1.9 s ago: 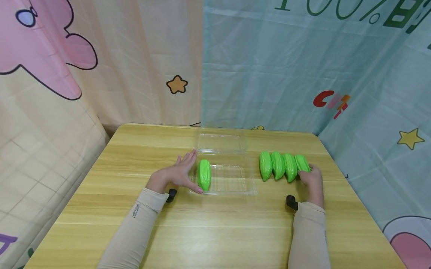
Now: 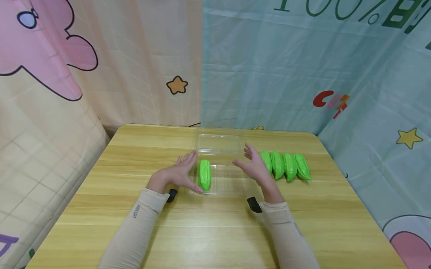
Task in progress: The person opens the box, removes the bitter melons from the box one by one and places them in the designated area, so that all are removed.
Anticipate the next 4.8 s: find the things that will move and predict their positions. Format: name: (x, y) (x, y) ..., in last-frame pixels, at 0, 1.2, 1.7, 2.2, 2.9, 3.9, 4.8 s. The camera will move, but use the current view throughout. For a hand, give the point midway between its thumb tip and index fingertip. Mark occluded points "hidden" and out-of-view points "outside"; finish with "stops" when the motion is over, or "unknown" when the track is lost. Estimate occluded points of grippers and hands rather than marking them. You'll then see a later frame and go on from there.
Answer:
green bitter melon: (205, 175) (205, 175) (205, 175) (206, 174) (211, 165) (248, 142) (297, 145)
right hand: (238, 152) (205, 173) (203, 177) (204, 176) (211, 169) (250, 148) (302, 148)

